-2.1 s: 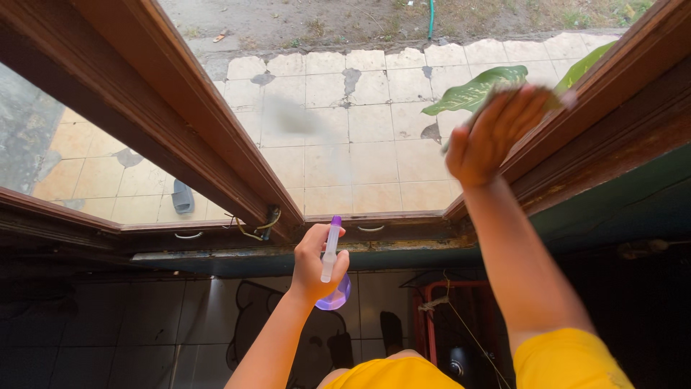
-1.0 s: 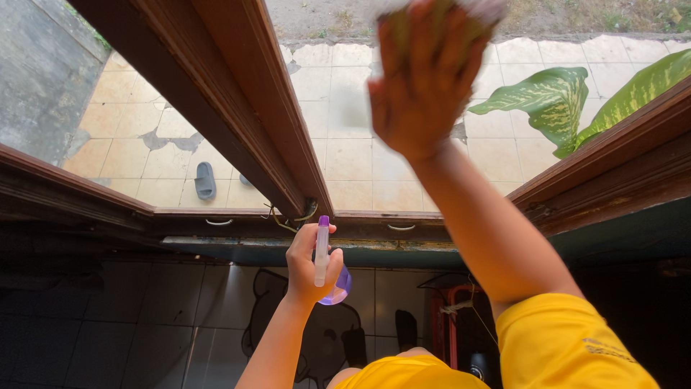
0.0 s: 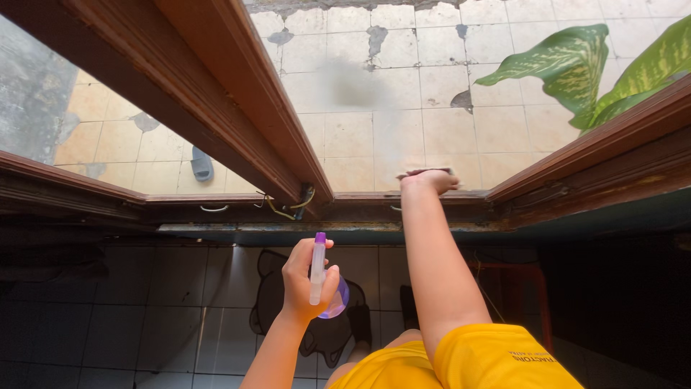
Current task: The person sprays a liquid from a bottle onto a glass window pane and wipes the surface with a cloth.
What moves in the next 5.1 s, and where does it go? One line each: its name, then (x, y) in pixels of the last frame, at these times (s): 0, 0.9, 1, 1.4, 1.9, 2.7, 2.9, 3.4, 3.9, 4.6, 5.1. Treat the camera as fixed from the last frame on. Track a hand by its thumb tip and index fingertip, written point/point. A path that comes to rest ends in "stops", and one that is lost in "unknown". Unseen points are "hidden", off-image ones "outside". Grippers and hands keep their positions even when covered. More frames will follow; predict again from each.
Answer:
purple spray bottle: (328, 285) (327, 284) (333, 280) (355, 264) (355, 262) (362, 270) (373, 267) (335, 297) (303, 312) (329, 304) (363, 274)
small cleaning cloth: (425, 173) (450, 180) (469, 175) (549, 109) (378, 156) (535, 123) (563, 125) (443, 186) (359, 180) (452, 173) (598, 62)
left hand: (332, 268)/(328, 246) (331, 267)/(328, 245) (338, 264)/(335, 242) (360, 242)/(360, 226) (357, 241)/(354, 228) (367, 250)/(362, 235) (377, 247)/(373, 233) (338, 276)/(334, 261) (304, 292)/(298, 276) (334, 281)/(329, 266) (369, 254)/(362, 237)
right hand: (456, 183)/(435, 169) (476, 181)/(441, 175) (497, 172)/(463, 165) (560, 118)/(615, 106) (354, 176)/(338, 158) (500, 133)/(549, 113) (548, 137)/(610, 118) (488, 196)/(464, 175) (390, 193)/(366, 179) (491, 182)/(457, 172) (559, 80)/(650, 58)

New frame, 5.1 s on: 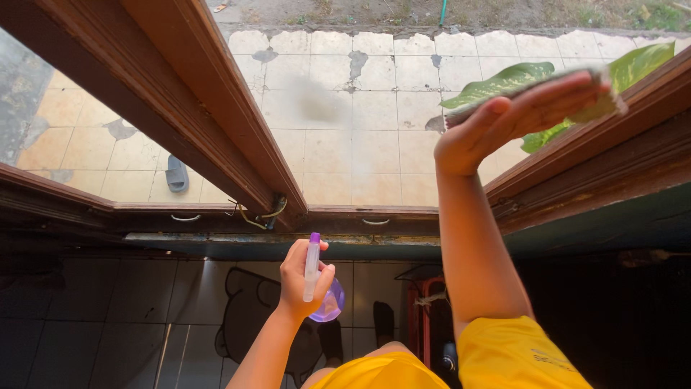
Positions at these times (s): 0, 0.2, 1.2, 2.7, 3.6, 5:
purple spray bottle: (323, 286) (332, 280) (305, 289) (355, 256) (318, 277) (280, 275)
small cleaning cloth: (531, 95) (435, 119) (328, 85) (462, 170) (395, 185) outside
left hand: (330, 266)/(324, 250) (339, 258)/(334, 242) (312, 262)/(303, 246) (369, 228)/(371, 208) (333, 249)/(331, 227) (289, 248)/(281, 225)
right hand: (500, 109)/(573, 94) (384, 152)/(412, 111) (303, 126)/(284, 85) (423, 189)/(436, 164) (381, 209)/(362, 190) (297, 33)/outside

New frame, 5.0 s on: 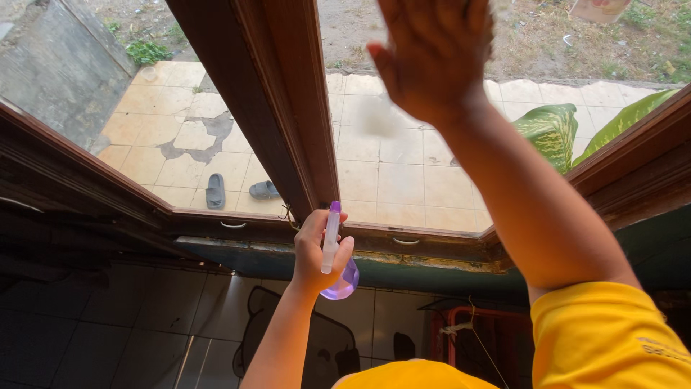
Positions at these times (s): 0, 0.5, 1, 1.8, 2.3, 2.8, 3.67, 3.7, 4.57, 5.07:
purple spray bottle: (338, 263) (354, 258) (392, 244) (431, 238) (443, 200) (405, 219) (383, 225) (383, 228) (363, 241) (365, 235)
small cleaning cloth: (484, 27) (443, 158) (493, 138) (610, 91) (528, 143) outside outside outside (508, 90) (495, 125)
left hand: (348, 239)/(342, 219) (367, 237)/(362, 215) (408, 224)/(408, 201) (452, 217)/(453, 194) (466, 172)/(468, 145) (424, 190)/(425, 163) (401, 199)/(400, 173) (401, 199)/(401, 173) (386, 211)/(383, 184) (384, 205)/(384, 179)
right hand: (382, 58)/outside (416, 181)/(406, 158) outside (537, 119)/(596, 73) (479, 165)/(500, 132) outside outside outside unknown

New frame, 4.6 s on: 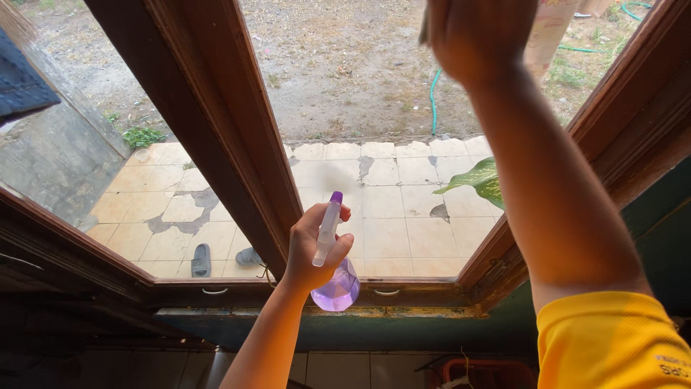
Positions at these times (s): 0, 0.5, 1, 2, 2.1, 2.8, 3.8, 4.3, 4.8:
purple spray bottle: (334, 266) (335, 261) (319, 262) (318, 257) (323, 253) (390, 237) (403, 206) (384, 203) (360, 235)
small cleaning cloth: (440, 130) (440, 159) (344, 32) (337, 119) (336, 128) (516, 65) (446, 151) (421, 183) outside
left hand: (351, 237)/(347, 214) (349, 232)/(348, 210) (331, 235)/(329, 214) (329, 233)/(326, 215) (331, 231)/(329, 213) (406, 217)/(407, 197) (420, 174)/(419, 151) (396, 172)/(395, 149) (368, 206)/(367, 185)

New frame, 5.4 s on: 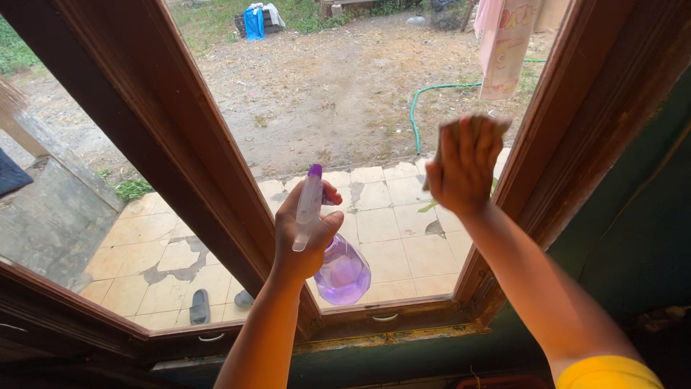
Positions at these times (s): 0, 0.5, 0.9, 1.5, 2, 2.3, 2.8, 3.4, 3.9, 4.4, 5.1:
purple spray bottle: (336, 246) (311, 263) (298, 277) (302, 280) (347, 263) (365, 189) (271, 130) (239, 184) (235, 193) (219, 191) (194, 216)
small cleaning cloth: (471, 135) (275, 53) (379, 158) (329, 167) outside (478, 92) (487, 67) outside outside outside outside
left hand: (337, 217)/(333, 198) (316, 236)/(314, 214) (302, 247)/(300, 227) (309, 249)/(307, 229) (358, 233)/(358, 209) (379, 154)/(380, 124) (259, 70)/(255, 46) (237, 127)/(242, 104) (236, 135)/(240, 112) (221, 131)/(225, 108) (196, 159)/(204, 137)
right hand: (429, 156)/(445, 119) (269, 113)/(247, 67) (365, 187)/(350, 161) (326, 191)/(304, 170) outside (434, 127)/(451, 83) (439, 106)/(455, 59) (399, 4)/outside outside outside outside

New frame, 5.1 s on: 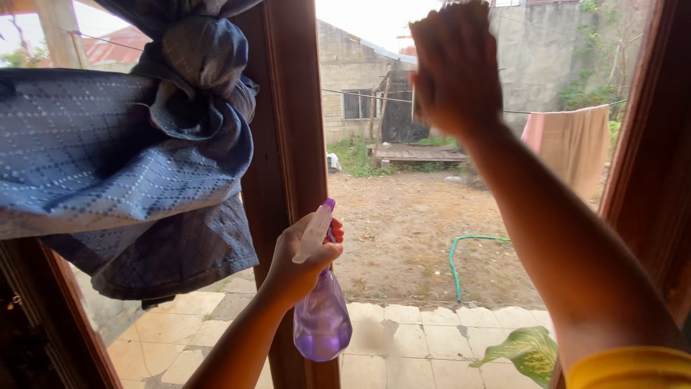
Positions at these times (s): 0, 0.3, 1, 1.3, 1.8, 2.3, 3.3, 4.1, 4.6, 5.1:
purple spray bottle: (320, 292) (299, 294) (368, 287) (397, 281) (455, 162) (389, 96) (354, 191) (358, 195) (375, 232) (321, 274)
small cleaning cloth: (450, 32) (479, 75) (535, 158) (515, 19) (539, 132) (580, 97) hidden (455, 4) (554, 53) (412, 54)
left hand: (335, 249)/(338, 234) (317, 250)/(321, 237) (387, 246)/(391, 230) (417, 237)/(420, 218) (484, 103)/(491, 84) (402, 28)/(402, 22) (367, 131)/(369, 117) (372, 138)/(372, 122) (387, 182)/(388, 165) (334, 225)/(339, 207)

